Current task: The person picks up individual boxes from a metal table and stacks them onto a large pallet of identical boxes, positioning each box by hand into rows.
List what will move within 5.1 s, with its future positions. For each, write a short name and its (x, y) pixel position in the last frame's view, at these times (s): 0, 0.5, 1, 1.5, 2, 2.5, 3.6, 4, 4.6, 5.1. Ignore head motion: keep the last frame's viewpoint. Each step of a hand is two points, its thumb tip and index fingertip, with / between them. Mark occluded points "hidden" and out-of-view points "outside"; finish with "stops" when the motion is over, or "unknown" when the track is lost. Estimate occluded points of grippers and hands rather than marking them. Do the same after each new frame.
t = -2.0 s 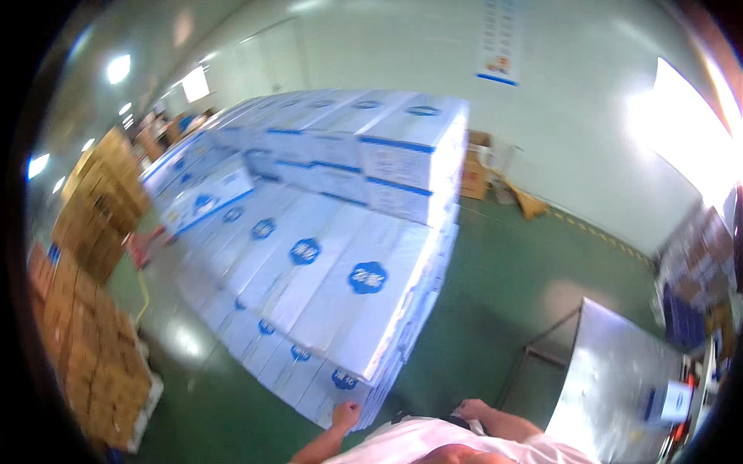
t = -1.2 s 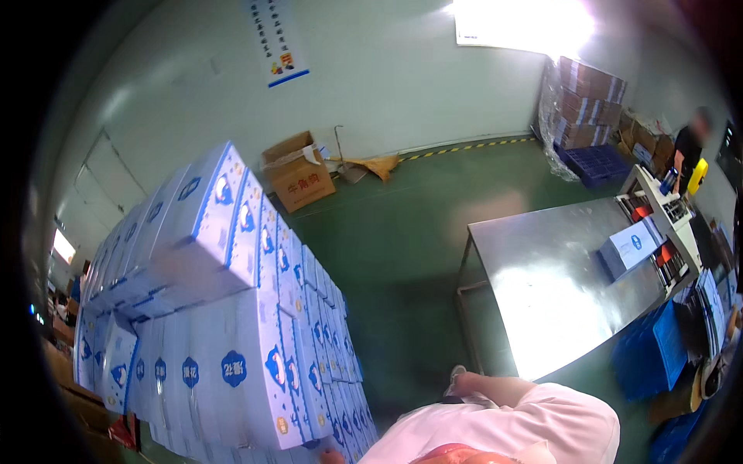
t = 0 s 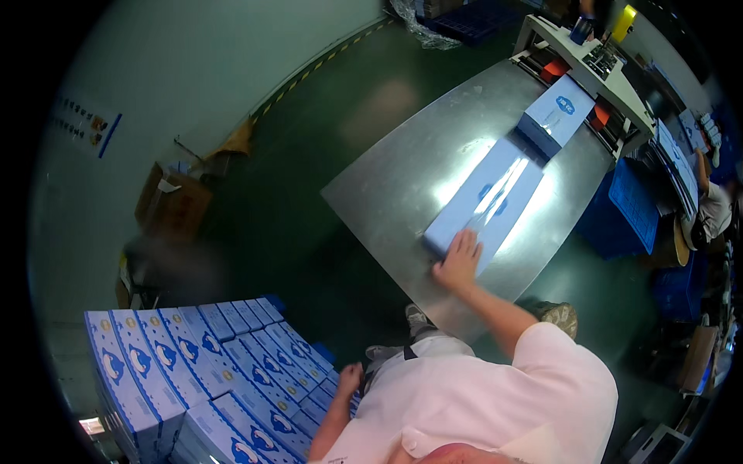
light blue carton with dolphin print: (488, 206) (402, 296) (270, 434) outside outside outside outside outside stops
left hand: (360, 364)/(361, 371) (363, 318)/(365, 309) (273, 445)/(242, 426) outside outside outside outside outside outside outside
right hand: (440, 264)/(461, 234) (462, 237)/(476, 241) (375, 292)/(383, 292) outside outside outside outside outside outside outside

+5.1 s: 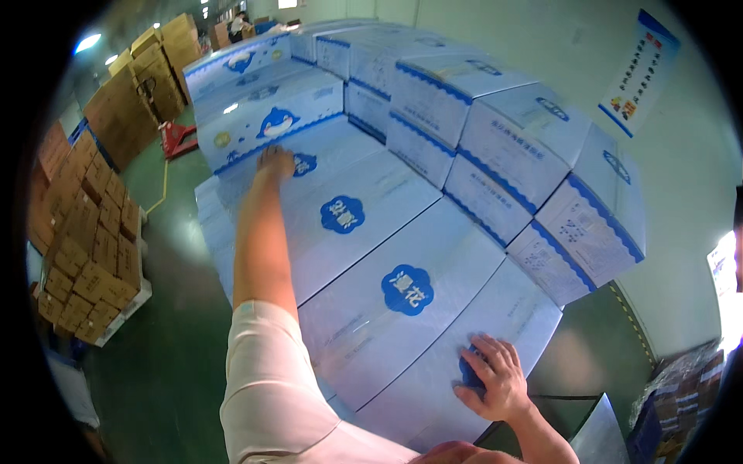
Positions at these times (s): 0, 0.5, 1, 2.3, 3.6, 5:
light blue carton with dolphin print: hidden hidden hidden outside (535, 399) (291, 139)
left hand: (287, 152)/(277, 144) (306, 173)/(292, 166) (393, 311)/(380, 288) (490, 443)/(482, 433) outside/(487, 434) (215, 168)/(225, 172)
right hand: (461, 388)/(468, 354) (458, 385)/(466, 352) (480, 414)/(495, 396) outside (607, 442)/(608, 419) (468, 407)/(470, 383)

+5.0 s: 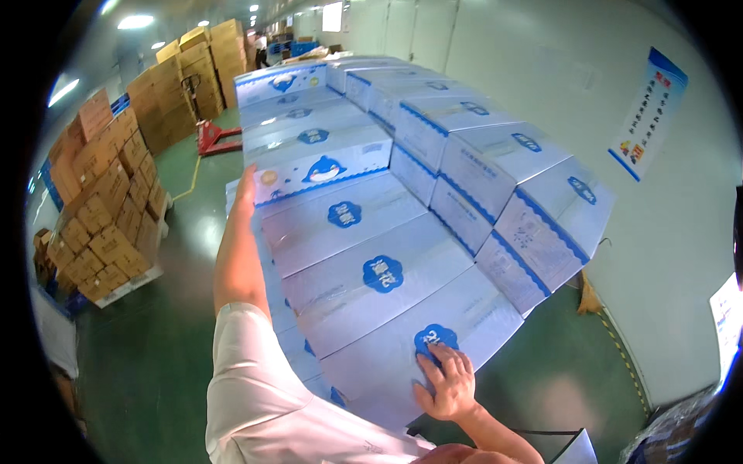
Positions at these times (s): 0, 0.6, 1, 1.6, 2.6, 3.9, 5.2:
light blue carton with dolphin print: hidden hidden hidden outside outside (349, 212) (342, 192)
left hand: (254, 163)/(260, 169) (271, 270)/(283, 287) (345, 395)/(349, 398) (413, 447)/(406, 446) outside/(498, 463) (281, 231)/(253, 219) (363, 211)/(354, 180)
right hand: (421, 384)/(425, 359) (435, 384)/(448, 360) (449, 450)/(450, 446) outside outside (463, 432)/(465, 424) (435, 444)/(440, 435)

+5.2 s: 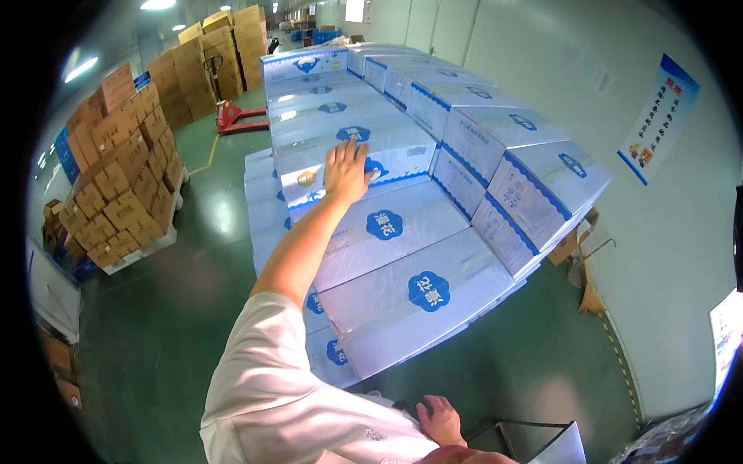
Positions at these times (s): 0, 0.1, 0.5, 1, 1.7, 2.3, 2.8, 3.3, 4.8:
light blue carton with dolphin print: hidden hidden hidden hidden hidden hidden hidden outside (403, 234)
left hand: (373, 173)/(366, 144) (380, 186)/(374, 157) (416, 282)/(417, 260) (470, 391)/(483, 362) (423, 414)/(420, 404) (426, 414)/(419, 402) (433, 423)/(422, 412) (471, 452)/(465, 443) (306, 286)/(291, 257)
right hand: (422, 406)/(428, 399) (419, 408)/(427, 401) (426, 453)/(431, 454) outside outside outside outside outside (492, 382)/(498, 366)

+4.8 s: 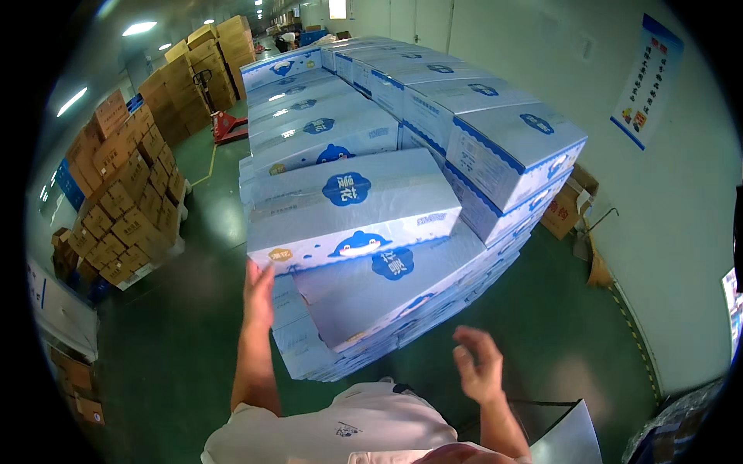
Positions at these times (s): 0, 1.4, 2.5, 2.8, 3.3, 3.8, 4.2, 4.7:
light blue carton with dolphin print: (352, 209) (338, 179) stops
left hand: (270, 265)/(261, 244) (303, 235)/(272, 210) (288, 314)/(288, 315) (350, 386)/(346, 386) (415, 383)/(411, 378) (440, 402)/(436, 395) (439, 407)/(435, 398) (451, 420)/(448, 410)
right hand: (459, 350)/(464, 334) (366, 251)/(384, 205) (402, 313)/(409, 285) (440, 426)/(448, 421) (464, 449)/(463, 450) outside outside outside

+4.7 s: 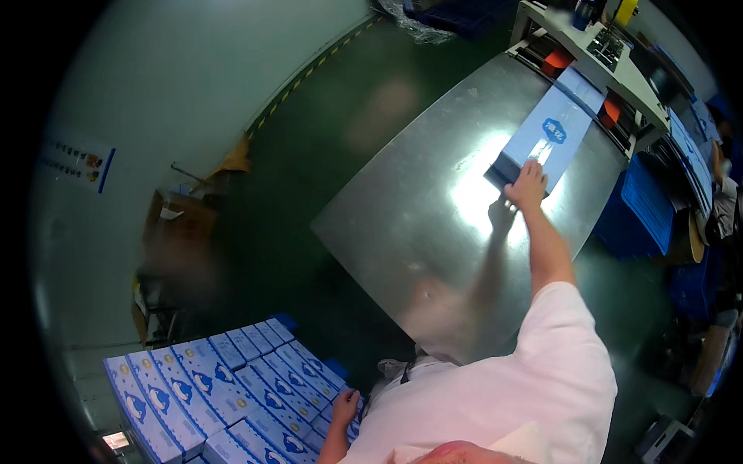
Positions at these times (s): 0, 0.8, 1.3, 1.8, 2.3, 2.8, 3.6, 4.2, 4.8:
light blue carton with dolphin print: (542, 142) (408, 325) (375, 342) outside outside outside stops
left hand: (358, 394)/(353, 390) (347, 345)/(372, 340) (334, 390)/(311, 367) outside outside outside outside outside outside
right hand: (514, 184)/(530, 163) (438, 319)/(441, 301) (439, 272)/(446, 278) (217, 442)/(203, 424) outside (288, 463)/(272, 446) (289, 463)/(298, 451) (328, 441)/(311, 448) (297, 461)/(299, 444)

